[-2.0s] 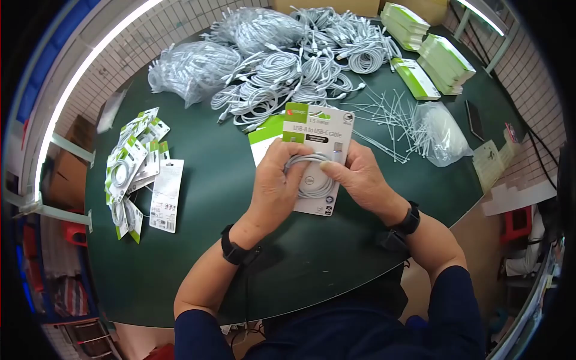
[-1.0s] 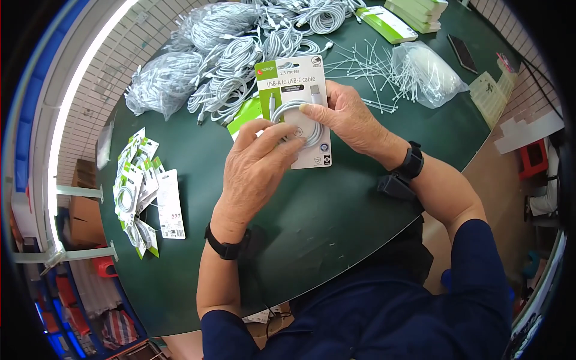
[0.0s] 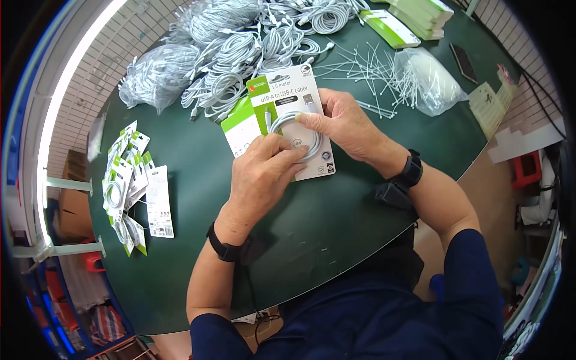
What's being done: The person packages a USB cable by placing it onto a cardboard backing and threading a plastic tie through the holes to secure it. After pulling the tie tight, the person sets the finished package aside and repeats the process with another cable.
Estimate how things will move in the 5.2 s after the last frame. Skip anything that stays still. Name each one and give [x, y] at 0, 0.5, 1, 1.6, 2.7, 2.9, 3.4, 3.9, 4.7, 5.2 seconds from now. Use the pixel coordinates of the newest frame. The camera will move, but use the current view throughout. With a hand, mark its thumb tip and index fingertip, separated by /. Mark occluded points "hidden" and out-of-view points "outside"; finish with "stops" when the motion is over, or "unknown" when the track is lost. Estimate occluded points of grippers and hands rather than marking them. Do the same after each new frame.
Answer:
green and white cardboard backing card: [292, 123] [297, 103] [286, 143] [288, 141] [274, 146] [252, 131] [247, 122] [260, 121] [258, 126] [258, 129]
coiled white USB cable: [295, 136] [293, 113] [287, 149] [291, 142] [281, 154] [269, 134] hidden hidden hidden hidden
white plastic zip tie: hidden hidden hidden hidden [331, 94] [339, 106] [311, 93] [355, 125] [330, 152] [321, 151]
left hand: [298, 168]/[302, 152] [286, 137]/[260, 114] [278, 147]/[250, 105] [276, 142]/[266, 119] [256, 140]/[269, 135] [241, 141]/[252, 126] [253, 135]/[241, 118] [271, 140]/[262, 133] [271, 145]/[268, 141] [273, 146]/[269, 143]
right hand: [299, 121]/[290, 111] [309, 100]/[302, 82] [314, 115]/[310, 75] [302, 140]/[298, 122] [348, 95]/[347, 91] [345, 91]/[345, 89] [315, 98]/[319, 101] [322, 122]/[326, 113] [306, 143]/[308, 138] [302, 145]/[303, 140]

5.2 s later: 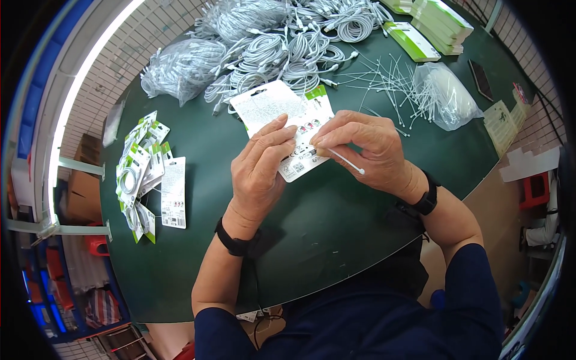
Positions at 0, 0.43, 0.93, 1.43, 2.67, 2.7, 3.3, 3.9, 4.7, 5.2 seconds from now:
green and white cardboard backing card: [281, 130] [299, 155] [317, 161] [309, 166] [298, 148] [298, 148] [308, 155] [309, 152] [312, 162] [311, 172]
coiled white USB cable: hidden hidden [320, 176] [310, 164] [303, 146] [303, 146] [311, 151] [312, 147] [311, 155] [309, 165]
white plastic zip tie: [340, 157] [345, 151] [334, 153] [323, 155] [307, 151] [307, 151] [319, 184] [323, 184] [322, 182] [322, 192]
left hand: [293, 148]/[291, 145] [306, 169]/[312, 164] [302, 158]/[301, 152] [286, 135]/[291, 127] [286, 138]/[281, 115] [286, 137]/[281, 115] [295, 143]/[294, 122] [295, 141]/[294, 126] [291, 140]/[297, 129] [284, 141]/[291, 129]
right hand: [322, 151]/[324, 145] [332, 165]/[327, 159] [339, 139]/[332, 127] [323, 160]/[311, 159] [315, 196]/[333, 186] [315, 196]/[334, 185] [318, 180]/[315, 176] [320, 171]/[318, 167] [325, 164]/[318, 160] [324, 171]/[316, 168]

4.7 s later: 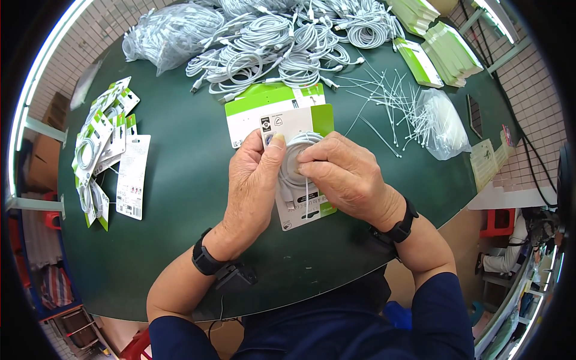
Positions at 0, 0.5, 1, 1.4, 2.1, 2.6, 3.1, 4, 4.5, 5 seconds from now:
green and white cardboard backing card: [300, 167] [296, 178] [297, 171] [301, 166] [301, 157] [304, 159] [316, 175] [312, 165] [314, 170] [315, 174]
coiled white USB cable: [300, 159] [295, 170] [299, 165] [304, 161] [305, 155] [307, 158] [320, 171] [315, 163] [315, 170] [316, 176]
white plastic zip tie: [307, 192] [306, 203] [307, 197] [310, 191] [324, 190] [334, 162] [328, 121] [322, 150] [319, 147] [317, 158]
left hand: [282, 138]/[289, 127] [273, 138]/[282, 126] [276, 138]/[282, 125] [291, 148]/[289, 127] [292, 145]/[292, 125] [296, 146]/[296, 125] [310, 155]/[310, 130] [304, 151]/[303, 123] unknown
right hand: [312, 172]/[309, 167] [310, 180]/[304, 176] [311, 172]/[309, 169] [312, 167]/[310, 164] [310, 167]/[312, 163] [313, 164]/[320, 151] [326, 133]/[327, 124] [333, 159]/[330, 157] [330, 153]/[328, 150] [331, 154]/[328, 151]

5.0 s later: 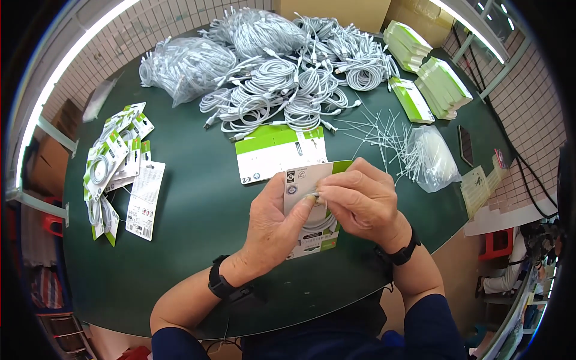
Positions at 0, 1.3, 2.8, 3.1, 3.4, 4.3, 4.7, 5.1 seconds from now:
green and white cardboard backing card: [314, 210] [322, 214] [323, 220] [322, 219] [324, 220] [319, 221] [316, 222] [302, 199]
coiled white USB cable: [315, 211] [326, 218] [326, 223] [327, 223] [327, 224] [322, 224] [318, 224] [307, 198]
white plastic zip tie: [317, 195] [328, 206] [331, 209] [329, 208] [327, 209] [322, 205] [321, 200] [304, 179]
left hand: [311, 200]/[309, 179] [315, 210]/[315, 180] [317, 212]/[318, 185] [318, 211]/[318, 184] [315, 212]/[315, 185] [328, 214]/[317, 191] [323, 205]/[315, 191] [299, 180]/[296, 164]
right hand: [329, 192]/[326, 190] [332, 182]/[320, 182] [322, 183]/[331, 186] [319, 182]/[329, 183] [315, 186]/[325, 184] [313, 187]/[323, 180] [322, 162]/[332, 163] [329, 165]/[332, 152]

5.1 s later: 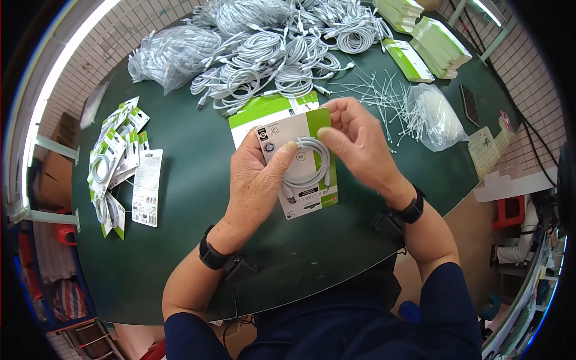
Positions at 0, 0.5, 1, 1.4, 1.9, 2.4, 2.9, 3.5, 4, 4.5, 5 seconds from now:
green and white cardboard backing card: [299, 164] [303, 163] [301, 161] [302, 160] [355, 153] [358, 129] [366, 71] [385, 95] [399, 116] [341, 147] [322, 150]
coiled white USB cable: [303, 163] [305, 161] [301, 159] [298, 156] [295, 134] [302, 112] hidden hidden hidden [328, 139] [313, 148]
white plastic zip tie: [299, 143] [300, 142] [298, 141] hidden hidden hidden hidden hidden hidden [319, 111] [306, 125]
left hand: [293, 144]/[289, 129] [295, 144]/[285, 121] [299, 149]/[272, 104] [295, 147]/[293, 127] [303, 157]/[305, 137] [314, 143]/[311, 135] [313, 109]/[309, 103] [374, 89]/[355, 88] [343, 100]/[337, 80] [310, 140]/[300, 122] [297, 151]/[290, 136]
right hand: [323, 126]/[326, 114] [308, 151]/[303, 126] [309, 157]/[302, 122] [306, 155]/[301, 122] [294, 126]/[302, 106] [295, 102]/[306, 85] [301, 79]/[315, 55] [397, 101]/[425, 81] [379, 115]/[416, 82] [350, 130]/[335, 111] [328, 123]/[311, 120]

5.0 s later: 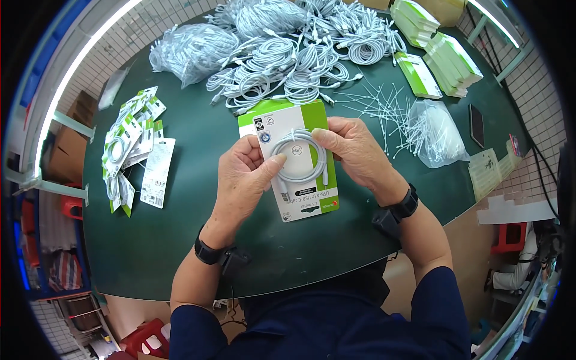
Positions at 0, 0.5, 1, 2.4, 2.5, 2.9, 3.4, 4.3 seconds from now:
green and white cardboard backing card: [298, 162] [304, 164] [109, 122] [105, 128] stops
coiled white USB cable: [298, 157] [310, 158] [110, 124] hidden hidden hidden hidden hidden
white plastic zip tie: [293, 135] [310, 137] hidden hidden hidden hidden hidden hidden
coiled white USB cable: hidden hidden hidden [230, 86] [240, 95] [294, 115] [313, 122] [290, 112]
left hand: [282, 159]/[278, 144] [291, 157]/[287, 144] [113, 150]/[115, 145] [215, 63]/[222, 69] [225, 67]/[233, 73] [283, 90]/[290, 95] [306, 117]/[307, 112] [272, 103]/[286, 107]
right hand: [314, 135]/[301, 131] [332, 135]/[324, 125] [332, 133]/[328, 131] [314, 144]/[310, 142] [313, 147]/[308, 144] [301, 153]/[294, 142] [327, 128]/[319, 123] [317, 152]/[318, 130]

